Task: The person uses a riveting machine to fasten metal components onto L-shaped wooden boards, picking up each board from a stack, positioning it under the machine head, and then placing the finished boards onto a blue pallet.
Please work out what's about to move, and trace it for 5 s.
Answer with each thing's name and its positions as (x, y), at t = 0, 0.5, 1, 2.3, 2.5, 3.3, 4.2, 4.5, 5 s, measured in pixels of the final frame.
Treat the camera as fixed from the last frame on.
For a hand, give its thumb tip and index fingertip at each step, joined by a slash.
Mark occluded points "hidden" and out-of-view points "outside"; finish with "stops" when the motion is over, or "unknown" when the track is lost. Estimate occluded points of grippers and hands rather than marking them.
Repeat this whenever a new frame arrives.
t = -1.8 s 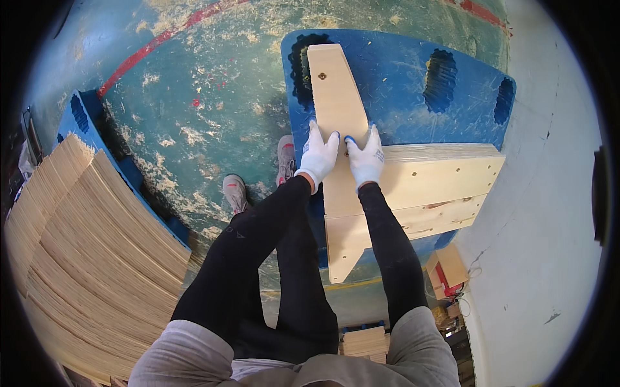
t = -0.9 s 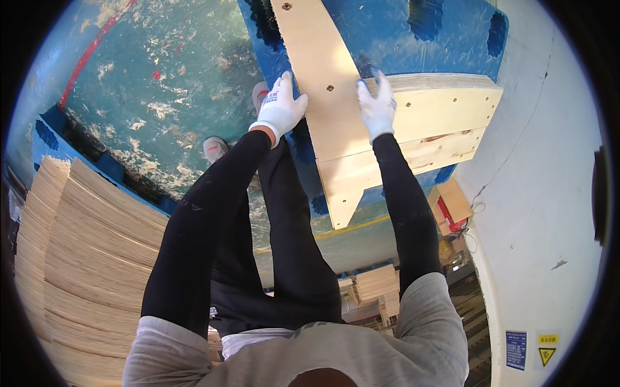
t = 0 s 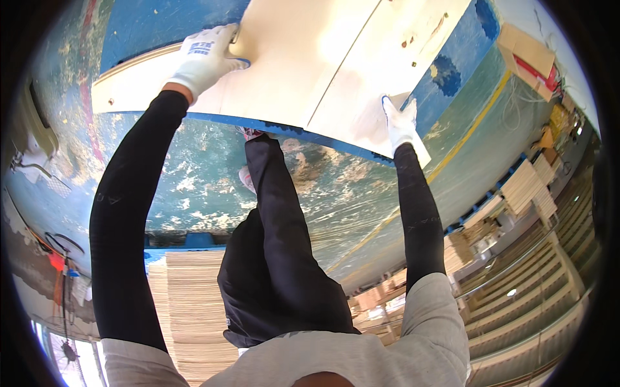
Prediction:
L-shaped plywood board: (289, 50) (276, 53) hidden hidden hidden hidden hidden hidden hidden
L-shaped plywood board with brown streaks: hidden hidden hidden (274, 357) (276, 376) (213, 378) (91, 327) (97, 359) hidden
left hand: (241, 60)/(234, 25) (225, 58)/(222, 27) (233, 61)/(222, 27) (329, 357)/(336, 353) (329, 362)/(333, 357) outside (101, 330)/(101, 324) (111, 367)/(103, 357) unknown
right hand: (383, 98)/(412, 97) (378, 100)/(403, 97) (388, 98)/(414, 96) (228, 381)/(224, 377) (234, 383)/(231, 376) (134, 355)/(138, 343) (145, 352)/(137, 340) (141, 329)/(105, 323) (152, 352)/(152, 353)

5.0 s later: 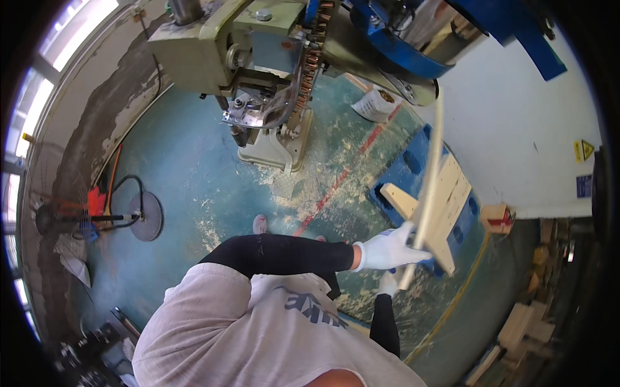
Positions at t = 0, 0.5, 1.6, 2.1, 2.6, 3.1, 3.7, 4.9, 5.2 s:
L-shaped plywood board with brown streaks: (427, 198) (373, 245) (312, 194) (312, 193) (325, 195) (318, 196) (305, 198) (334, 199) (333, 196)
left hand: (420, 255)/(410, 232) (240, 204)/(229, 181) (185, 131)/(187, 113) (181, 130)/(184, 114) (188, 130)/(191, 115) (186, 129)/(190, 115) (165, 143)/(172, 155) (198, 148)/(205, 157) (203, 142)/(209, 150)
right hand: (387, 262)/(395, 257) (400, 277)/(400, 269) (368, 241)/(364, 230) (365, 240)/(360, 229) (368, 236)/(363, 225) (364, 240)/(358, 229) (361, 246)/(357, 232) (391, 259)/(386, 246) (390, 252)/(386, 241)

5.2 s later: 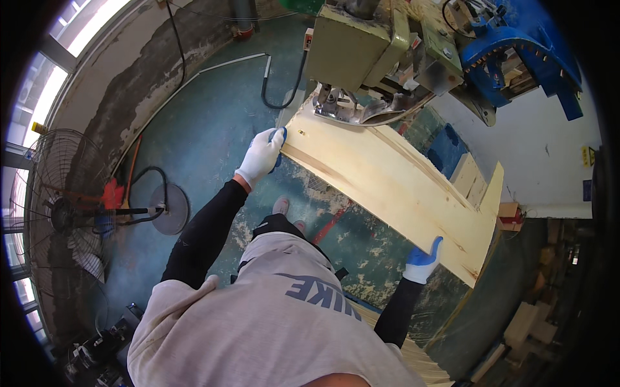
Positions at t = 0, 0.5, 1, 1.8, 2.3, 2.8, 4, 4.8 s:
L-shaped plywood board with brown streaks: (405, 189) (401, 198) (399, 200) (409, 192) (410, 189) (354, 198) (322, 167) (326, 167)
left hand: (283, 130)/(285, 138) (281, 126)/(281, 130) (279, 124)/(278, 127) (295, 107)/(295, 112) (294, 104)/(294, 110) (205, 160)/(214, 160) (204, 89)/(207, 76) (217, 83)/(220, 72)
right hand: (441, 240)/(436, 230) (430, 257)/(426, 244) (428, 261)/(424, 247) (431, 246)/(426, 233) (432, 243)/(428, 231) (395, 252)/(387, 241) (357, 217)/(353, 204) (350, 220)/(348, 206)

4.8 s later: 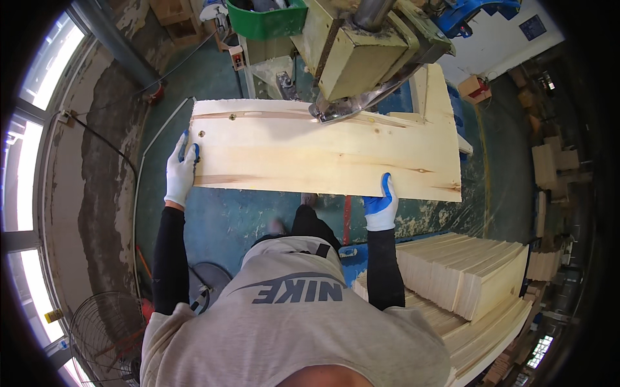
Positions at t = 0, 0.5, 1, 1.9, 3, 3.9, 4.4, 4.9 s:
L-shaped plywood board with brown streaks: (349, 150) (350, 155) (294, 169) (297, 147) (299, 147) (286, 147) (308, 144) (273, 140)
left hand: (195, 145)/(187, 134) (179, 150)/(180, 138) (231, 209)/(223, 195) (219, 169)/(224, 161) (216, 160)/(220, 152) (221, 159)/(220, 151) (218, 161)/(223, 151) (224, 155)/(225, 148)
right hand: (390, 177)/(380, 168) (422, 186)/(414, 177) (361, 194)/(351, 187) (385, 175)/(376, 167) (395, 143)/(406, 134) (239, 115)/(239, 110) (406, 48)/(424, 42) (524, 54)/(531, 48)

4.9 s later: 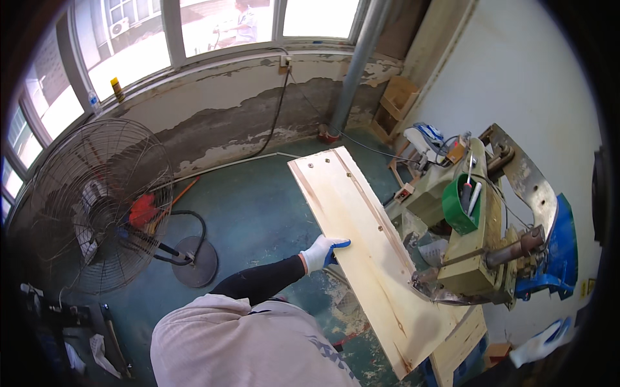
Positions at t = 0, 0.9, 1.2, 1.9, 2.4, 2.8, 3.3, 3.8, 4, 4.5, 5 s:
L-shaped plywood board with brown streaks: (378, 266) (385, 268) (371, 258) (379, 285) (354, 281) (332, 249) (339, 241) (349, 241) (352, 239) (350, 244) (340, 237)
left hand: (349, 240)/(350, 236) (355, 237)/(355, 233) (353, 237)/(354, 232) (341, 242)/(350, 241) (327, 275)/(332, 264) (304, 221)/(307, 218) (313, 207)/(318, 207) (326, 217)/(329, 213) (328, 213)/(330, 210) (329, 222)/(333, 218) (319, 209)/(322, 206)
right hand: (549, 330)/(558, 327) (427, 350)/(437, 340) (428, 351)/(434, 343) (425, 353)/(423, 348) (378, 359)/(375, 356) (361, 324)/(358, 319) (380, 304)/(375, 301) (391, 301)/(387, 300) (393, 300)/(389, 299) (392, 303)/(385, 304) (379, 304)/(376, 300)

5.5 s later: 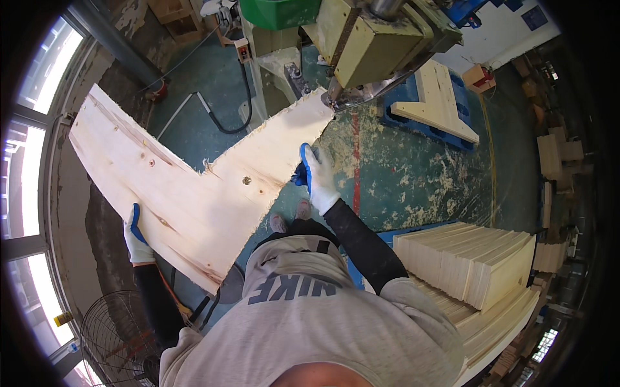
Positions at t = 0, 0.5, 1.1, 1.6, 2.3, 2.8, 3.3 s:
L-shaped plywood board with brown streaks: (179, 203) (189, 191) (185, 182) (180, 219) (192, 227) (203, 239) (351, 206)
left hand: (135, 206)/(141, 198) (143, 193)/(149, 185) (141, 182)/(145, 174) (147, 220)/(154, 213) (149, 235)/(152, 221) (161, 246)/(164, 233) (308, 204)/(312, 201)
right hand: (308, 147)/(303, 153) (311, 141)/(308, 149) (311, 141)/(307, 150) (296, 163)/(294, 164) (307, 116)/(318, 103) (525, 72)/(532, 64) (430, 180)/(432, 178)

